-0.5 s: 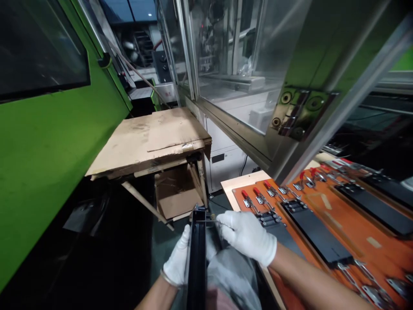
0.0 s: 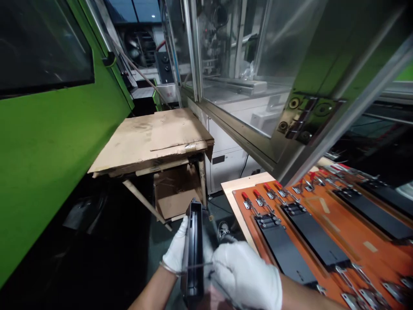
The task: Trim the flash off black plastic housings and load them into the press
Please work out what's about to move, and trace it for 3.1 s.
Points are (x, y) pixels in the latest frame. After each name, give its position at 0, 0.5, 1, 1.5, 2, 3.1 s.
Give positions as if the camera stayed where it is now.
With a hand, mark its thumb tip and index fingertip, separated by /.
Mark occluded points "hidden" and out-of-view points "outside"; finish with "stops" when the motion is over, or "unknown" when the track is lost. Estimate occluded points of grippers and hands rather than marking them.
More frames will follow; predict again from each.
thin metal trimming tool: (204, 264) (207, 216) (217, 205) (213, 220) (213, 220) (212, 251)
right hand: (220, 261)/(225, 275) (216, 219)/(220, 232) (228, 218)/(224, 217) (226, 222)/(228, 232) (226, 229)/(225, 237) (228, 249)/(226, 255)

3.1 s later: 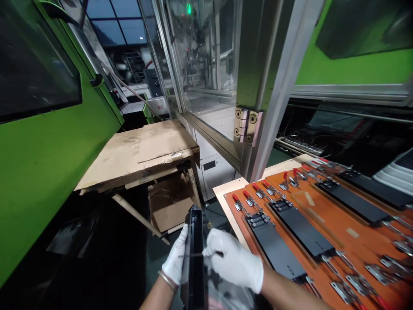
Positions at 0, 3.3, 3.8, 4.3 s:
thin metal trimming tool: (199, 254) (208, 247) (207, 275) (212, 275)
right hand: (214, 251)/(212, 257) (222, 255)/(216, 259) (227, 270)/(228, 282) (233, 269)/(230, 282)

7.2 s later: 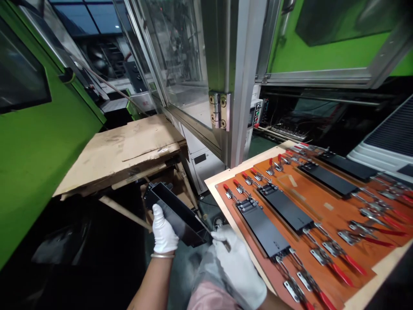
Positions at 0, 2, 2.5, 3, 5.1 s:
black plastic housing: (178, 216) (154, 235) (175, 242) (190, 249) (188, 223)
thin metal trimming tool: (208, 232) hidden (175, 202) (197, 230) (202, 252)
left hand: (156, 207)/(167, 198) (146, 218)/(162, 217) (165, 214)/(178, 217) (180, 215)/(194, 217) (178, 202)/(191, 206)

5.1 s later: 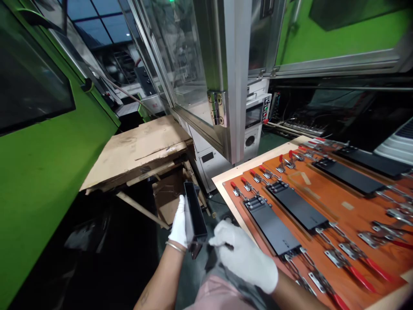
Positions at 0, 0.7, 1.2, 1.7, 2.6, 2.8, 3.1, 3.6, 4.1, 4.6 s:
black plastic housing: (194, 217) (197, 219) (211, 216) (208, 217) (206, 227) (203, 225) (203, 220) stops
thin metal trimming tool: (206, 243) (214, 220) (213, 241) (210, 220) (205, 207) (207, 206) (210, 202) (210, 211) (213, 210) (209, 209)
left hand: (185, 197)/(197, 201) (184, 199)/(195, 200) (199, 203)/(202, 215) (199, 206)/(197, 200) (190, 205)/(190, 202) (195, 206)/(193, 202) (198, 210)/(195, 208) (201, 209)/(197, 206) (198, 207)/(200, 212) (197, 206)/(199, 211)
right hand: (223, 247)/(214, 254) (212, 225)/(212, 229) (220, 228)/(217, 236) (215, 226)/(215, 233) (210, 217)/(203, 224) (210, 214)/(206, 225) (206, 211)/(208, 227) (217, 218)/(213, 228) (217, 222)/(209, 229) (214, 221)/(205, 228)

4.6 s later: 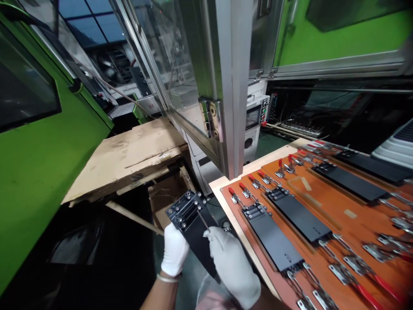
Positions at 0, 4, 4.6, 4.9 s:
black plastic housing: (197, 234) (194, 219) (192, 220) (187, 211)
thin metal trimming tool: (205, 224) (199, 243) (203, 233) (202, 230)
right hand: (210, 239)/(201, 247) (211, 242)/(202, 227) (213, 243)/(204, 239) (209, 242)/(205, 252)

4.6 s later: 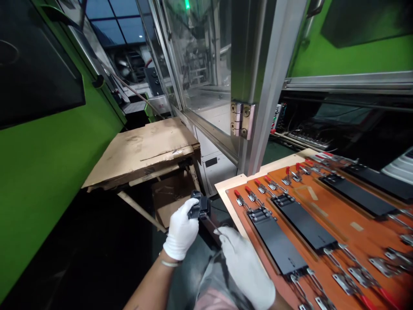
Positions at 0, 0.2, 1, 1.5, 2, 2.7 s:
black plastic housing: (203, 214) (199, 205) (188, 198) (189, 199) (188, 205) (189, 203)
thin metal trimming tool: (214, 226) (213, 223) (205, 211) (200, 217) (203, 217) (207, 218)
left hand: (191, 213)/(199, 200) (190, 205)/(194, 198) (185, 203)/(188, 198) (184, 202)/(187, 196) (182, 207)/(187, 203) (182, 207)/(187, 205)
right hand: (224, 236)/(214, 232) (220, 234)/(215, 244) (213, 224)/(210, 230) (206, 228)/(196, 233) unknown

